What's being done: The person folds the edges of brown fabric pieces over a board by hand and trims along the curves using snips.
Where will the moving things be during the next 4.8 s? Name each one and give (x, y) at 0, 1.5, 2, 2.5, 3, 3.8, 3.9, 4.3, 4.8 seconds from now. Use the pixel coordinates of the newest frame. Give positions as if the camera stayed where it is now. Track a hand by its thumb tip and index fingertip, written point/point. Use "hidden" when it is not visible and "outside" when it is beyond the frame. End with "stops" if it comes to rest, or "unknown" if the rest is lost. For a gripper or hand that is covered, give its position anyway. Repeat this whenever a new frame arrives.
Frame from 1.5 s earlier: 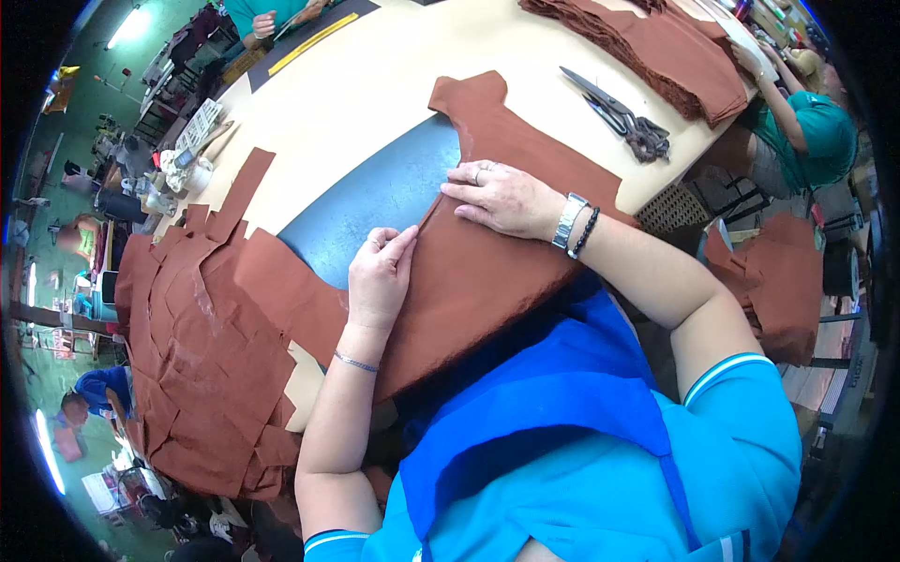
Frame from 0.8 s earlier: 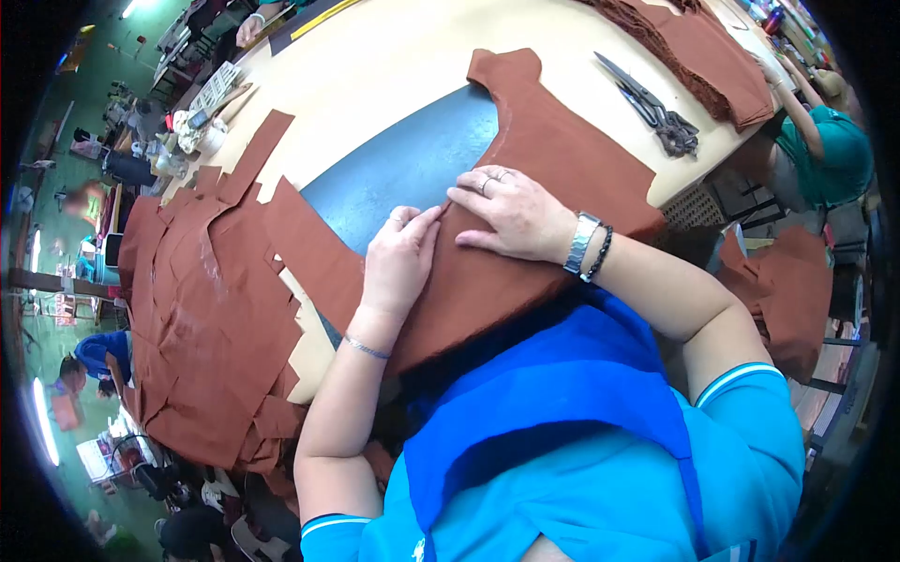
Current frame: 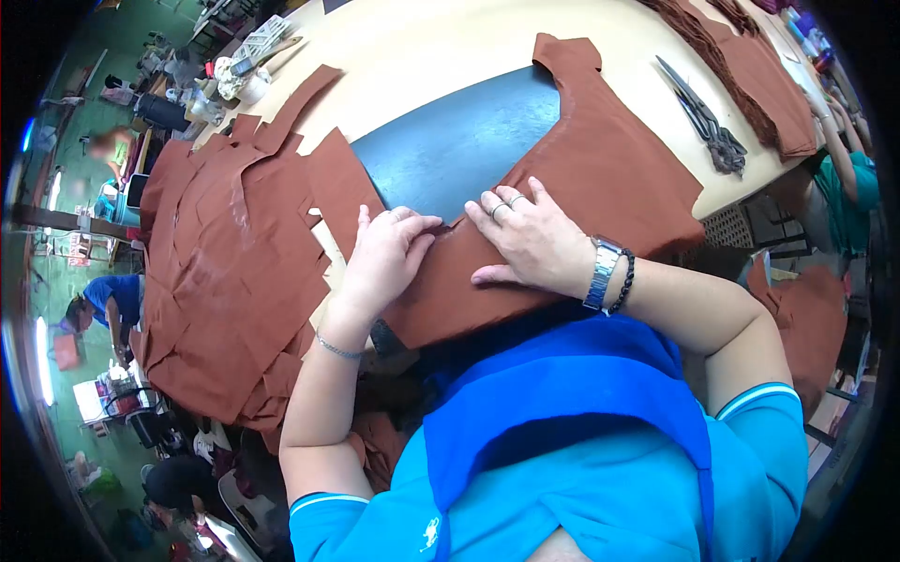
brown fabric piece: (485, 288) (501, 283) (413, 297) (232, 490) (295, 507) (300, 484) stops
brown fabric piece: hidden hidden hidden hidden hidden (257, 275) (257, 275) (257, 274) (184, 234)
left hand: (429, 236)/(437, 227) (403, 319)/(360, 296) (322, 308)/(324, 291) outside (293, 430)/(290, 433) (172, 303)/(171, 306) (166, 301)/(170, 302) (168, 316)/(159, 322) (272, 159)/(235, 146)
right hand: (477, 277)/(475, 206) (518, 270)/(494, 202) (476, 226)/(458, 165) (499, 156)/(481, 107) (500, 162)/(483, 114) (498, 164)/(486, 127) (497, 166)/(487, 129) (496, 166)/(486, 130) (500, 117)/(489, 101)

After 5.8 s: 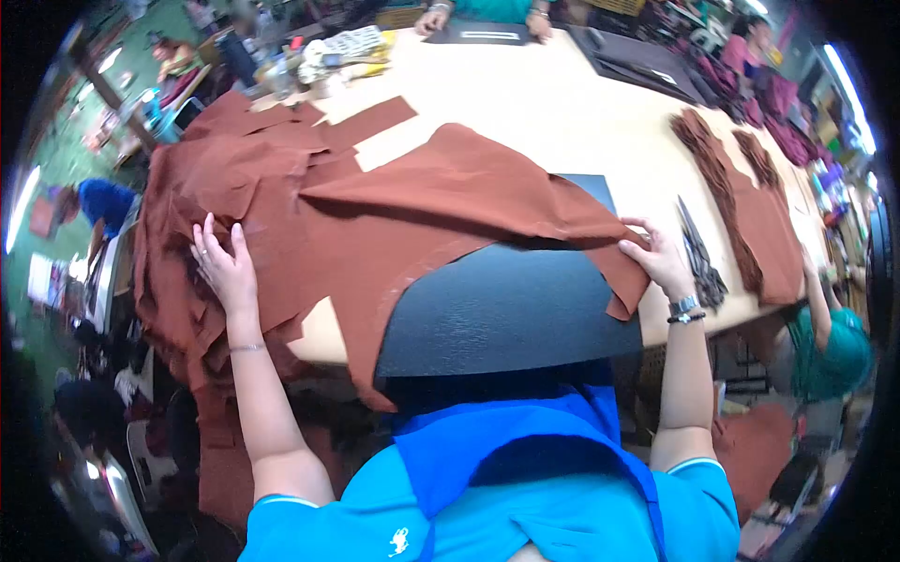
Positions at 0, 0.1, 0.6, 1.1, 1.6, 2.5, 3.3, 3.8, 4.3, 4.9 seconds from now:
brown fabric piece: (443, 197) (457, 196) (512, 172) (476, 165) (499, 175) (514, 175) (511, 176) (499, 199) (496, 167) (495, 163)
small black thread snips: (689, 253) (689, 253) (691, 256) (690, 235) (515, 284) (500, 265) (497, 266) (536, 237) (593, 257) (563, 232)
left hand: (249, 228)/(221, 213) (287, 230)/(256, 208) (440, 234)/(410, 185) (380, 238)/(371, 231) (434, 259)/(429, 236) (432, 259)/(429, 231) (432, 258)/(430, 234) (363, 303)/(316, 256) (519, 230)/(517, 219) (517, 217)/(513, 214)
right hand: (624, 242)/(622, 218) (629, 246)/(629, 223) (681, 260)/(689, 242) (693, 239)/(687, 226) (498, 248)/(477, 266) (485, 241)/(468, 265) (485, 240)/(472, 266) (506, 250)/(524, 229) (592, 219)/(563, 229) (562, 213)/(541, 222)

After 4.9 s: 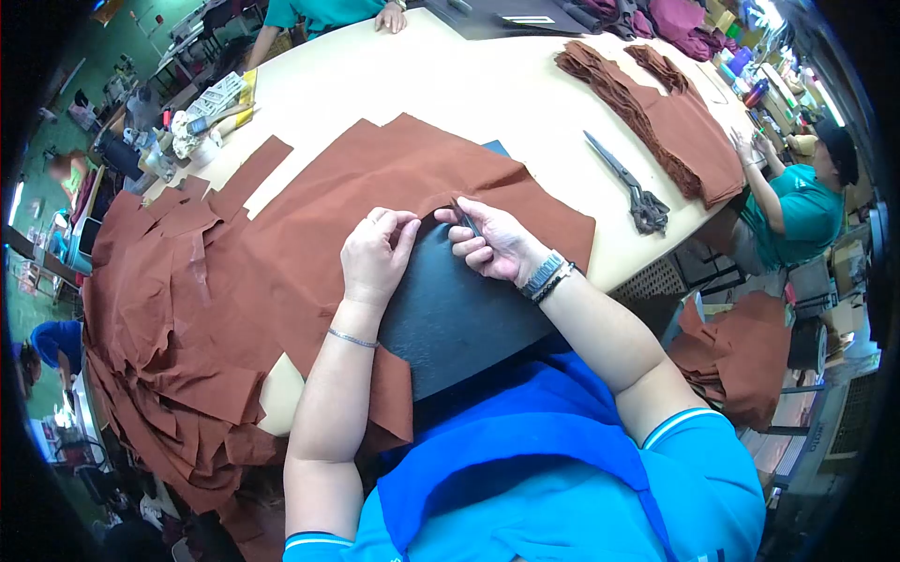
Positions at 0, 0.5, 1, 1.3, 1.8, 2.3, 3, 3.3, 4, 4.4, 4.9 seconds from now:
brown fabric piece: (373, 176) (372, 175) (369, 176) (372, 176) (369, 173) (364, 183) (423, 325) (439, 316) (448, 298) (442, 309) (428, 310)
small black thread snips: (467, 221) (463, 219) (464, 225) (460, 224) (493, 216) (603, 172) stops
left hand: (415, 222)/(410, 221) (412, 218)/(407, 216) (409, 218)/(404, 216) (410, 217)/(405, 216) (402, 224)/(397, 213) (387, 210)/(353, 185) (438, 326)/(399, 269) (503, 266)/(481, 224) (467, 237)/(468, 232) (445, 240)/(462, 237) (412, 230)/(426, 227)
right hand: (462, 198)/(443, 216) (459, 199)/(442, 216) (461, 204)/(444, 220) (456, 203)/(439, 221) (493, 185)/(472, 204) (507, 235)/(517, 203) (557, 204)/(535, 199) (616, 145)/(601, 133) (512, 223)/(504, 223) (517, 244)/(504, 235) (489, 257)/(474, 236)

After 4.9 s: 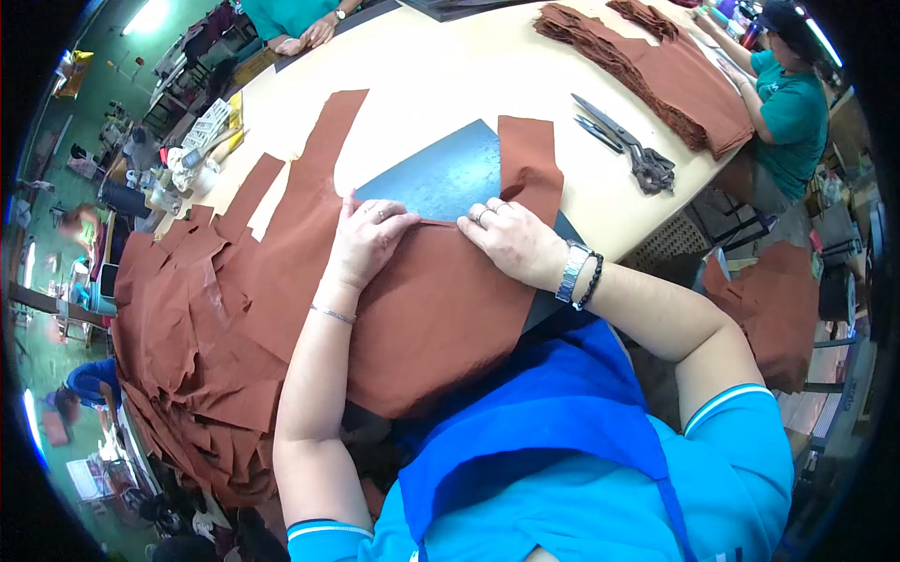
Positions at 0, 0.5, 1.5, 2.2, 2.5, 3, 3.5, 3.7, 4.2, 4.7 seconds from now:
brown fabric piece: (429, 302) (423, 305) (507, 271) (494, 296) (489, 289) (500, 313) (499, 292) stops
left hand: (403, 225)/(416, 220) (400, 222)/(409, 215) (470, 297)/(442, 256) (428, 270)/(430, 258) (428, 271)/(430, 258) (410, 309)/(411, 296) (393, 319)/(394, 313) (381, 325)/(388, 319) (355, 330)/(363, 325) (361, 342)/(356, 314)
right hand: (483, 241)/(464, 222) (459, 233)/(434, 218) (477, 200)/(463, 185) (474, 289)/(442, 225) (461, 252)/(449, 206) (451, 328)/(423, 273) (437, 351)/(414, 293) (433, 357)/(407, 301) (428, 360)/(394, 309) (443, 356)/(412, 309)

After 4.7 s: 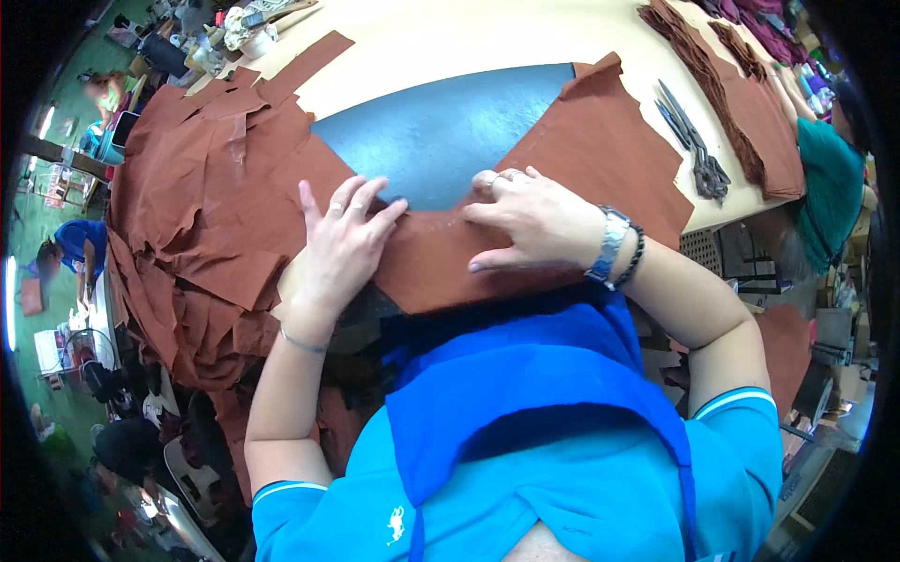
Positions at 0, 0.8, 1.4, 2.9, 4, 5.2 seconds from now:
brown fabric piece: (548, 218) (418, 262) (191, 529) (245, 443) stops
brown fabric piece: hidden hidden hidden (283, 59) (589, 119) (545, 103)
left hand: (391, 231)/(397, 199) (196, 334)/(210, 308) outside (366, 14)/(381, 7) (455, 181)/(408, 117) (379, 136)/(406, 86)
right hand: (479, 268)/(462, 209) outside (458, 206)/(442, 184) (487, 138)/(481, 118) (568, 69)/(582, 38) (580, 18)/outside

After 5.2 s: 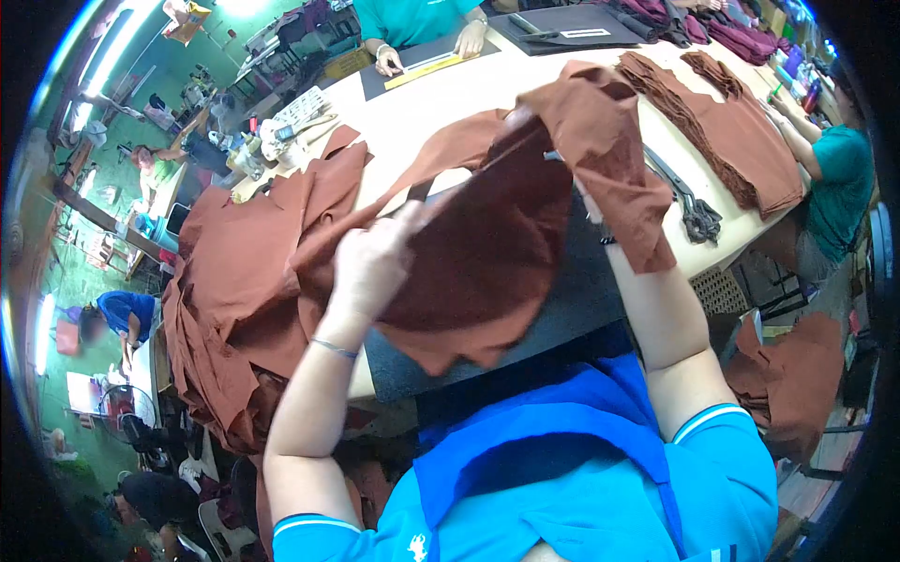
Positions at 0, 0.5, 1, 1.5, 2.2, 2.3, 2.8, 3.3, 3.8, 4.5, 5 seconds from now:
brown fabric piece: (520, 204) (670, 82) (507, 139) (512, 223) (516, 196) (494, 217) (475, 222) (475, 208) (475, 203) (472, 198) (469, 195)
small black thread snips: (656, 181) (656, 181) (656, 181) (656, 181) (656, 181) (655, 176) (649, 159) (538, 264) (520, 268) (499, 273) (481, 272)
left hand: (398, 247)/(412, 206) (222, 246)/(196, 216) (344, 251)/(404, 233) (406, 250)/(411, 233) (438, 276)/(438, 270) (384, 243)/(388, 236) (442, 306)/(412, 265) (439, 259)/(448, 254) (429, 268)/(442, 266) (428, 261)/(432, 247) (419, 256)/(422, 241)
right hand: (536, 120)/(536, 102) (666, 23)/(673, 17) (481, 166)/(483, 152) (426, 349)/(417, 328) (490, 258)/(480, 240) (585, 176)/(581, 163) (653, 164)/(655, 156) (525, 270)/(531, 259) (484, 298)/(482, 291) (496, 242)/(487, 269) (480, 249)/(462, 278)

